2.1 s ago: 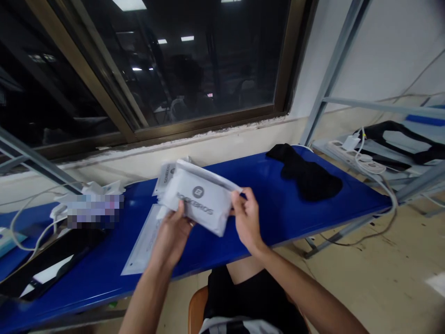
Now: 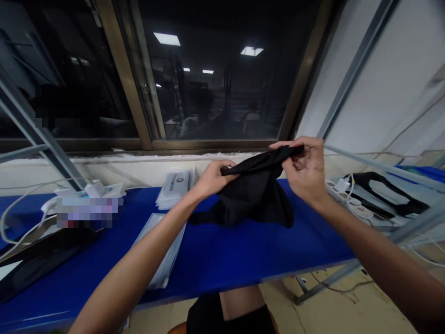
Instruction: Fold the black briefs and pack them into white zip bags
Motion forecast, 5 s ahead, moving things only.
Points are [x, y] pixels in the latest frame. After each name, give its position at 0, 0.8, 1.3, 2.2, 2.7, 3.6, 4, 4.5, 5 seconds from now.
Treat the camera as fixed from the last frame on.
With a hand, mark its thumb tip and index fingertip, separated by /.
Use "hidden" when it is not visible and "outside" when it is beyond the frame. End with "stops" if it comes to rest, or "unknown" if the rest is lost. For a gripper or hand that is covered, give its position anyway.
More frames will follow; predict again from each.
black briefs: [252, 190] [241, 219] [237, 218] [241, 199] [243, 205] [243, 236] [241, 236] [240, 237] [246, 237]
left hand: [242, 175]/[239, 173] [219, 208]/[220, 200] [209, 265]/[226, 258] [202, 149]/[196, 142] [202, 229]/[210, 226] [226, 255]/[237, 234] [232, 285]/[234, 247] [231, 292]/[238, 261] [227, 226]/[218, 208]
right hand: [280, 157]/[292, 145] [257, 198]/[247, 193] [280, 254]/[259, 253] [277, 147]/[273, 139] [293, 216]/[283, 215] [254, 242]/[244, 225] [246, 247]/[236, 229] [218, 188]/[211, 188] [224, 206]/[224, 195]

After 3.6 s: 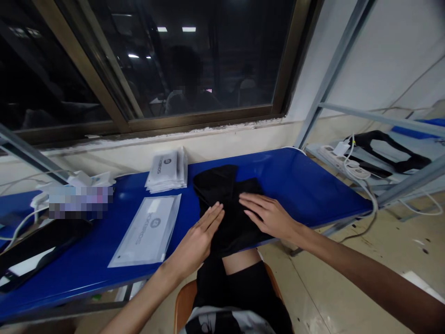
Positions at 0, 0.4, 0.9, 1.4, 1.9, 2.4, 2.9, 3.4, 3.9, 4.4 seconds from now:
black briefs: [232, 211] [229, 211] [230, 212] [238, 211] [237, 210] [240, 214] [236, 211] [235, 213] [234, 206] [228, 199]
left hand: [217, 229]/[227, 209] [224, 254]/[223, 222] [224, 259]/[228, 233] [219, 203]/[209, 186] [207, 172]/[204, 170] unknown
right hand: [245, 214]/[234, 200] [235, 221]/[226, 204] [207, 166]/[200, 168] [215, 184]/[215, 173] [246, 183]/[238, 182] [241, 179]/[238, 169] [233, 173]/[237, 163] [236, 183]/[236, 169] [232, 178]/[235, 165] [235, 174]/[235, 168]

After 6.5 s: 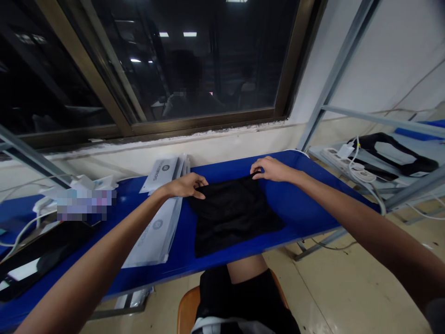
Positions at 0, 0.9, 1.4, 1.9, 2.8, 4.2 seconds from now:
black briefs: [233, 214] [235, 215] [233, 218] [244, 212] [237, 218] [234, 227]
left hand: [205, 197]/[208, 189] [203, 231]/[213, 223] [219, 245]/[222, 216] [218, 233]/[213, 208] [213, 216]/[211, 210] [209, 199]/[211, 200]
right hand: [254, 178]/[252, 176] [280, 209]/[263, 206] [253, 222]/[242, 198] [214, 198]/[212, 193] [260, 202]/[261, 198] [273, 222]/[266, 217]

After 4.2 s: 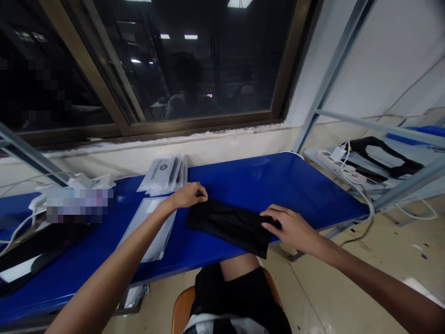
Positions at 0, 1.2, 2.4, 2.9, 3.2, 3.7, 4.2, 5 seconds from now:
black briefs: [229, 225] [234, 220] [231, 225] [230, 225] [228, 228] [237, 221] [238, 208] [230, 214]
left hand: [205, 198]/[207, 199] [196, 225]/[205, 222] [196, 214]/[190, 211] [195, 228]/[197, 222] [195, 248]/[194, 225] [221, 240]/[226, 216] [232, 239]/[244, 224] [223, 217]/[215, 207]
right hand: [267, 220]/[260, 216] [272, 237]/[263, 239] [262, 207]/[265, 207] [259, 209]/[254, 209] [258, 213]/[252, 205] [260, 213]/[252, 199] [257, 181]/[245, 177] [239, 200]/[227, 197]

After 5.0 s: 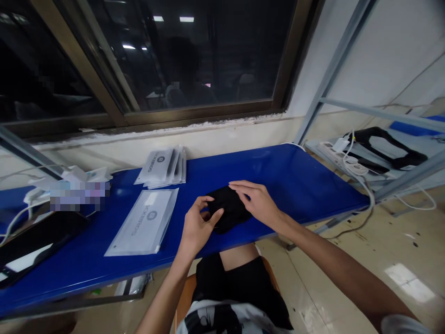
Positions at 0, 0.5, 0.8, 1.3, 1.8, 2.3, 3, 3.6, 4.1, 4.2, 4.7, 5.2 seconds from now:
black briefs: [229, 207] [230, 205] [233, 204] [235, 215] [233, 215] [224, 214] [224, 230] [217, 197] [226, 195] [228, 194] [230, 205] [212, 216]
white zip bag: [145, 222] [145, 222] [145, 222] [145, 222] [145, 222] [145, 222] [145, 222] [145, 222] [145, 222] [145, 222] [143, 221] [177, 206]
left hand: [222, 210]/[214, 200] [227, 195]/[226, 184] [231, 191]/[230, 178] [229, 224]/[221, 208] [218, 213]/[218, 202] [213, 211]/[214, 200] [204, 230]/[215, 203] [206, 188]/[206, 183] [183, 198]/[181, 193] [170, 214]/[168, 212] [161, 219]/[161, 213] [183, 227]/[182, 199]
right hand: [238, 193]/[225, 190] [240, 207]/[237, 182] [246, 204]/[238, 184] [258, 211]/[230, 202] [241, 208]/[227, 203] [226, 230]/[218, 204] [233, 226]/[218, 215] [221, 185]/[222, 183] unknown

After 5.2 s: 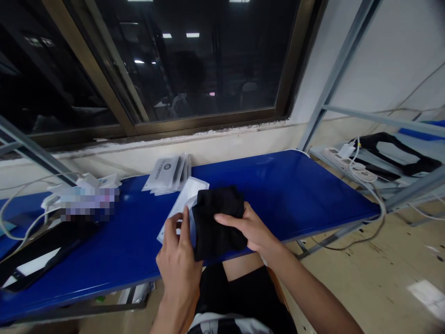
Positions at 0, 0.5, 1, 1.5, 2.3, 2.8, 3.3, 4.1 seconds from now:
black briefs: [218, 223] [229, 217] [224, 219] [236, 228] [241, 228] [215, 233] [198, 215] hidden
white zip bag: [184, 212] [205, 213] [201, 217] [210, 236] [210, 236] [206, 234] [191, 222] [230, 199]
left hand: [189, 233]/[188, 205] [204, 244]/[221, 207] [214, 248]/[220, 218] [200, 230]/[196, 216] [213, 236]/[199, 219] [214, 238]/[207, 229] [196, 222]/[191, 217] [233, 183]/[234, 186]
right hand: [220, 218]/[217, 210] [222, 208]/[227, 213] [217, 205]/[216, 205] [221, 222]/[225, 208] [231, 201]/[230, 203] [223, 220]/[210, 202] [228, 213]/[223, 192] [240, 189]/[238, 194]

